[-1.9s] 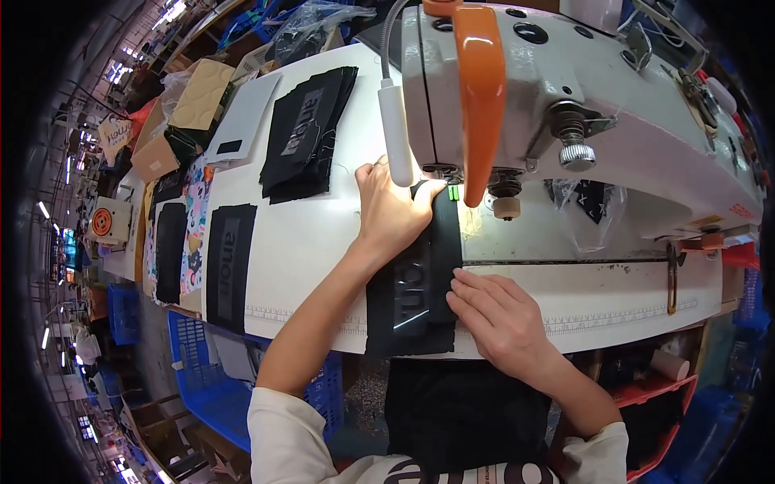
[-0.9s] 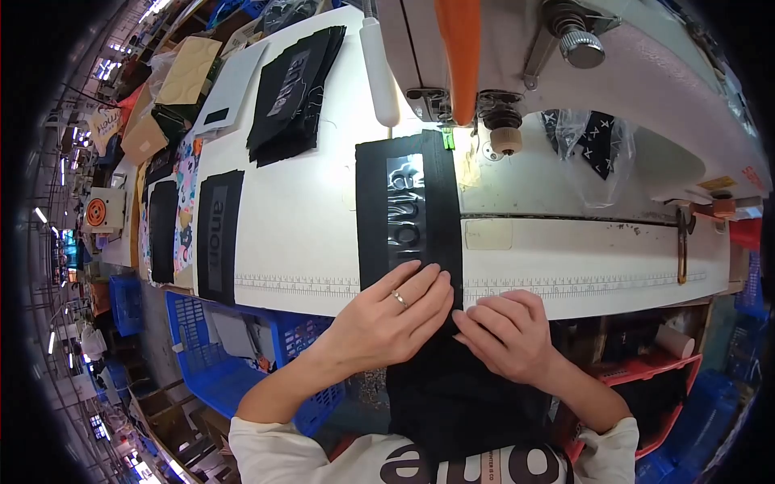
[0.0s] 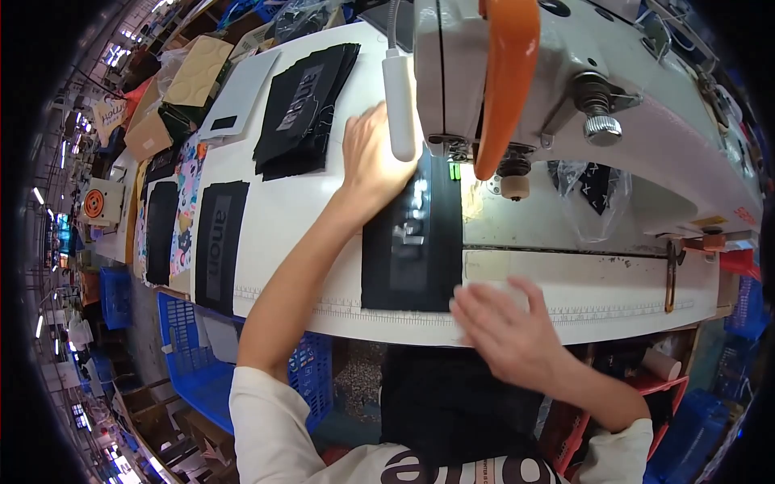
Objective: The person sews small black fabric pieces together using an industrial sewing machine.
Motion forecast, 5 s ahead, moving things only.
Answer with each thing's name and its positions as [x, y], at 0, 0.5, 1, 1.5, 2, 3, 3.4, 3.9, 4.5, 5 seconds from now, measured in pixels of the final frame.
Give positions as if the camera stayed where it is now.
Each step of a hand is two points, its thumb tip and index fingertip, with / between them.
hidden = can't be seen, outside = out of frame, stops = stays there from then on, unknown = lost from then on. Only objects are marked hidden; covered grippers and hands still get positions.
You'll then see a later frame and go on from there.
black fabric panel with glossy logo: [413, 227] [407, 182] [378, 148] hidden hidden [382, 127] [290, 102] [295, 106] stops
black fabric panel with glossy logo: [220, 246] [220, 246] [220, 246] [220, 246] [220, 246] [220, 246] [220, 246] [230, 229] [383, 264] [411, 300]
left hand: [408, 134]/[407, 131] [414, 77]/[412, 75] [423, 205]/[435, 188] [426, 189]/[432, 183] [413, 161]/[421, 145] [362, 106]/[349, 104] [259, 100]/[251, 101] [234, 250]/[226, 250] [426, 294]/[406, 305] [431, 297]/[430, 259]
right hand: [471, 332]/[460, 304] [461, 241]/[452, 206] [463, 241]/[453, 206] [464, 241]/[464, 213] [455, 264]/[460, 251] [453, 269]/[454, 258] [452, 265]/[453, 256] [468, 275]/[463, 267] [612, 395]/[617, 409] [631, 418]/[629, 421]

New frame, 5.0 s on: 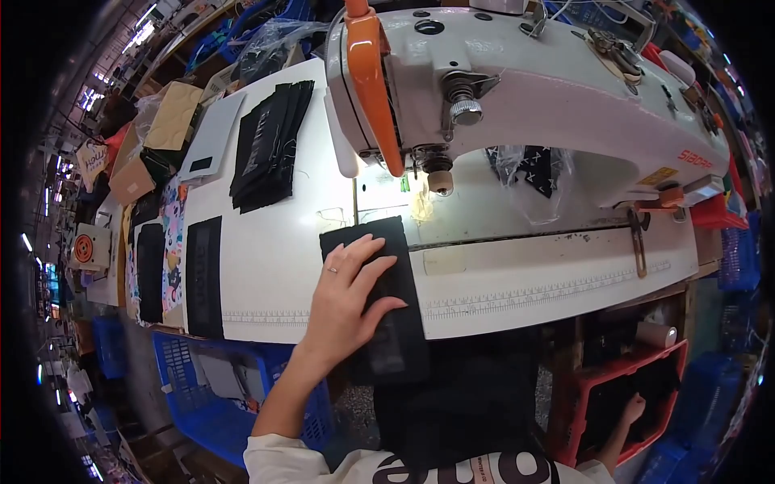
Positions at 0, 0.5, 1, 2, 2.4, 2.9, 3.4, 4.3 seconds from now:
black fabric panel with glossy logo: [378, 300] [366, 302] [363, 303] [363, 303] [367, 298] [368, 296] [368, 301] [369, 265]
narrow black fabric strip: hidden hidden [588, 353] [388, 299] [395, 292] [397, 288] [397, 290] [399, 254]
left hand: [396, 296]/[388, 260] [421, 311]/[421, 280] [519, 367]/[526, 329] [347, 263]/[361, 248] [379, 224]/[380, 220] [388, 220]/[378, 223] [388, 220]/[371, 225] [385, 185]/[378, 189]
right hand: [637, 393]/[635, 396] [683, 399]/[678, 406] [594, 315]/[590, 326] [435, 361]/[413, 342] [428, 346]/[404, 332] [428, 346]/[411, 333] [431, 348]/[416, 333] [426, 308]/[415, 295]

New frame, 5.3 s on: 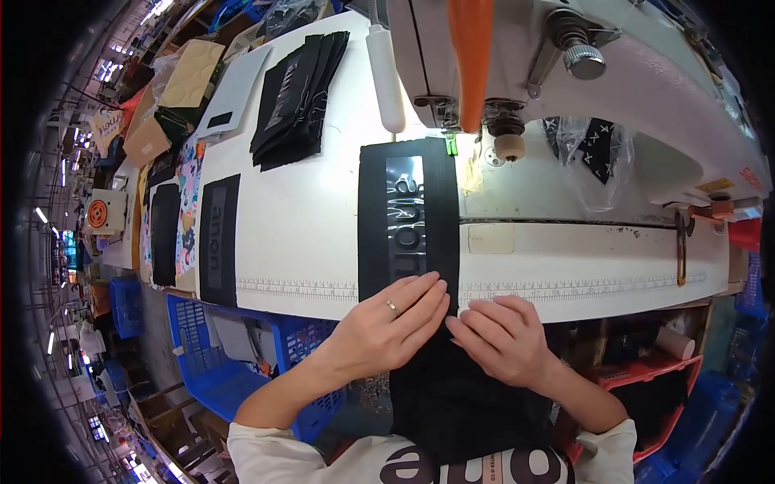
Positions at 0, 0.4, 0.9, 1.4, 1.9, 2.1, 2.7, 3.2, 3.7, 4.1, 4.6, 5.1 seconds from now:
black fabric panel with glossy logo: [408, 232] [408, 235] [407, 168] [400, 157] [372, 106] [371, 107] [331, 58] [291, 96] stops
narrow black fabric strip: [442, 227] [442, 231] [442, 167] [435, 156] [441, 153] [441, 155] hidden hidden hidden hidden hidden hidden
black fabric panel with glossy logo: [219, 240] [219, 240] [219, 240] [219, 240] [219, 240] [219, 240] [219, 240] [219, 240] [201, 230] [251, 225] [400, 246] [400, 246]
left hand: [416, 317]/[442, 298] [412, 165]/[402, 155] [399, 59]/[389, 56] [400, 65]/[394, 58] [425, 167]/[432, 145] [424, 172]/[430, 150] [307, 75]/[285, 77] [219, 213]/[206, 212] [221, 244]/[217, 248] [250, 259]/[242, 279] [452, 392]/[454, 377] [394, 256]/[393, 243]
right hand: [466, 340]/[458, 324] [460, 343]/[454, 323] [460, 238]/[455, 204] [456, 219]/[454, 185] [459, 221]/[456, 182] [460, 220]/[456, 183] [459, 222]/[456, 200] [459, 223]/[456, 202] [611, 277]/[616, 258] [659, 382]/[659, 392] [618, 377]/[615, 390] [621, 389]/[617, 390]

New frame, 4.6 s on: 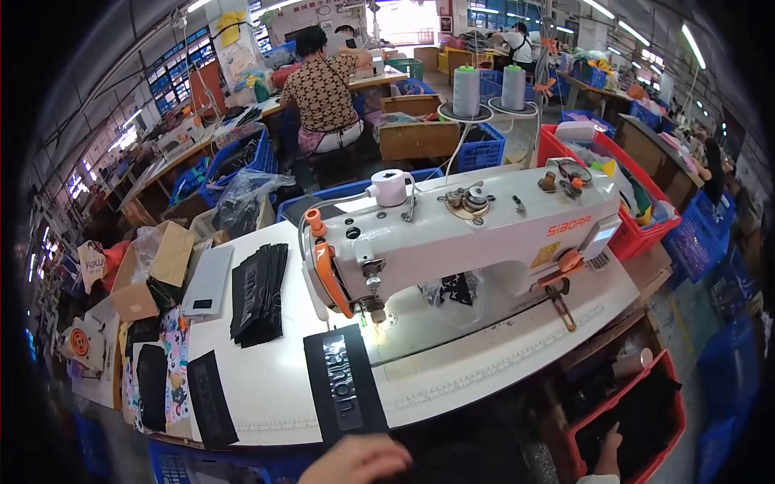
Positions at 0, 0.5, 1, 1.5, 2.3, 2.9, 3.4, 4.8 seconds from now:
narrow black fabric strip: hidden hidden hidden [507, 381] [363, 381] [359, 374] [362, 378] [365, 366]
left hand: [398, 458]/[400, 452] [351, 408]/[348, 399] [336, 441]/[327, 432] [431, 479]/[435, 463] [348, 348]/[345, 351] [347, 336]/[341, 339] [348, 335]/[339, 338] [353, 324]/[345, 326]
right hand: [603, 422]/[608, 432] [614, 428]/[610, 431] [657, 419]/[651, 420] [513, 373]/[501, 374] [392, 415]/[369, 409] [386, 412]/[369, 402] [390, 410]/[373, 399] [388, 399]/[379, 389]

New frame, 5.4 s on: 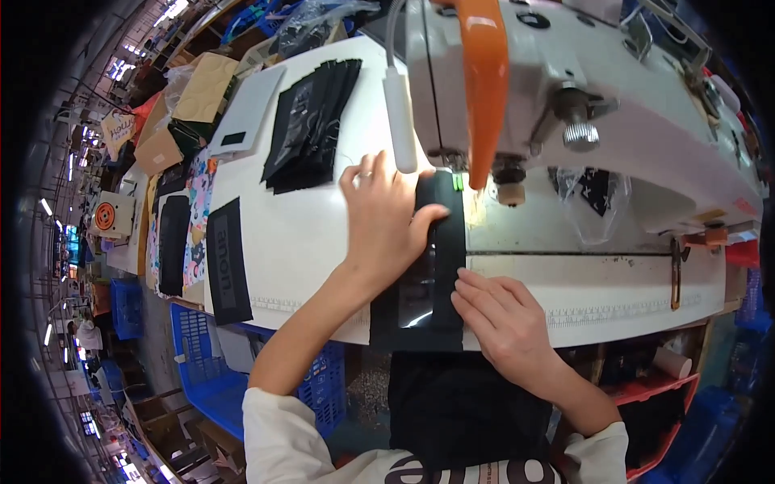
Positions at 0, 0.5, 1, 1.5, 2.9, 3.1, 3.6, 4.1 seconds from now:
black fabric panel with glossy logo: [418, 266] [419, 261] [419, 260] [413, 215] [383, 135] [382, 136] [400, 141] [283, 110]
narrow black fabric strip: [449, 257] [452, 258] [453, 249] [445, 217] [449, 186] [448, 187] hidden hidden
left hand: [429, 212]/[427, 193] [433, 342]/[454, 320] [438, 278]/[442, 265] [413, 118]/[410, 114] [424, 200]/[440, 177] [429, 201]/[443, 179] [389, 140]/[368, 137] [270, 102]/[256, 103]
right hand: [471, 320]/[462, 302] [470, 360]/[465, 346] [466, 364]/[461, 344] [459, 312]/[456, 270] [452, 278]/[460, 218] [452, 278]/[460, 219] [455, 278]/[457, 227] [457, 278]/[456, 232]

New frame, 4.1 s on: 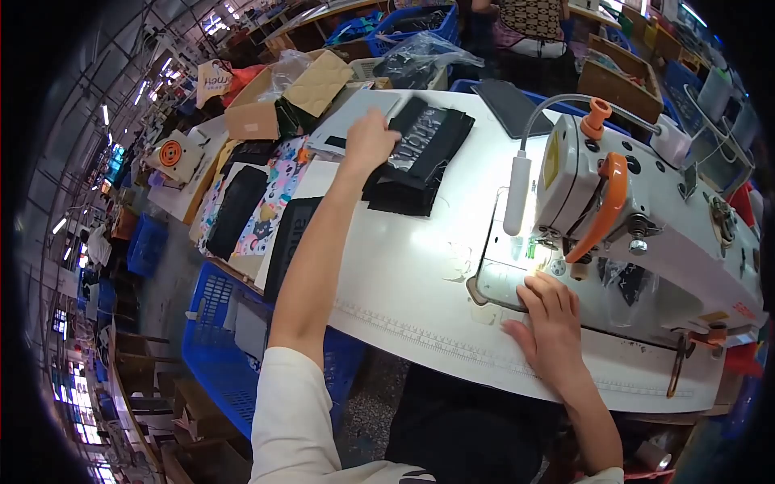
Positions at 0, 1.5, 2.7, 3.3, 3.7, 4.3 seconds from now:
black fabric panel with glossy logo: [288, 240] [495, 307] [523, 324] stops
narrow black fabric strip: hidden hidden [572, 361] [563, 399] [515, 319] [511, 321]
left hand: [393, 127]/[380, 121] [510, 343]/[497, 343] [547, 369]/[549, 365] [531, 345]/[536, 341] [522, 272]/[515, 277] [516, 264]/[503, 263]
right hand: [511, 326]/[523, 290] outside [576, 385]/[586, 380] [552, 391]/[560, 371] [520, 376]/[511, 350] [518, 377]/[509, 351]

